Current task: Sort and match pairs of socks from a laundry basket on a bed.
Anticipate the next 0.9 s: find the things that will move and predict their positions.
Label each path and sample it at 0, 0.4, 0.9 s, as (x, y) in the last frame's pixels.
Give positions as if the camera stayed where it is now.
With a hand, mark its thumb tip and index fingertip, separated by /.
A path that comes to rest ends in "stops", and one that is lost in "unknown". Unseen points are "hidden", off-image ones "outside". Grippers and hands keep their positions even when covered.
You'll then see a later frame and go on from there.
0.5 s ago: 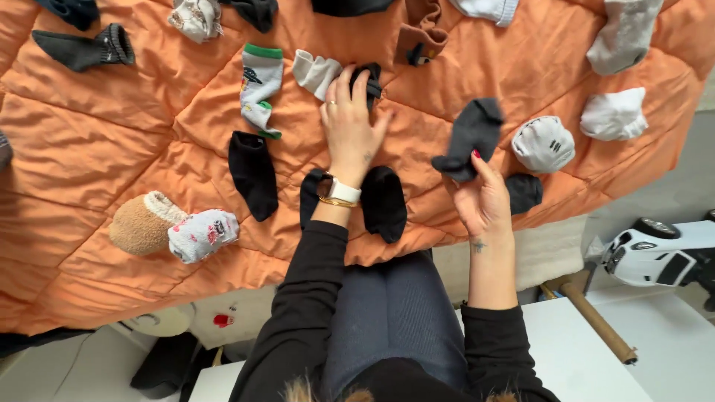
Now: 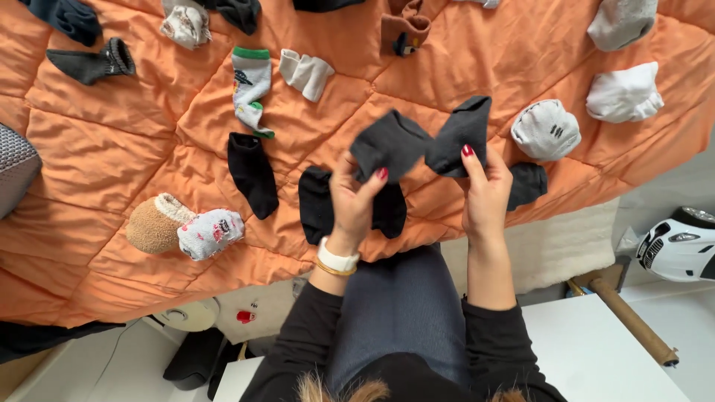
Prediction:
dark gray ankle sock: (460, 136) (392, 171) (389, 243)
dark gray ankle sock: (390, 145) (381, 163) (387, 237)
left hand: (382, 170)/(371, 155) (408, 198)/(401, 185) (383, 210)/(385, 205)
right hand: (465, 153)/(463, 138) (417, 202)/(402, 176) (408, 242)/(395, 238)

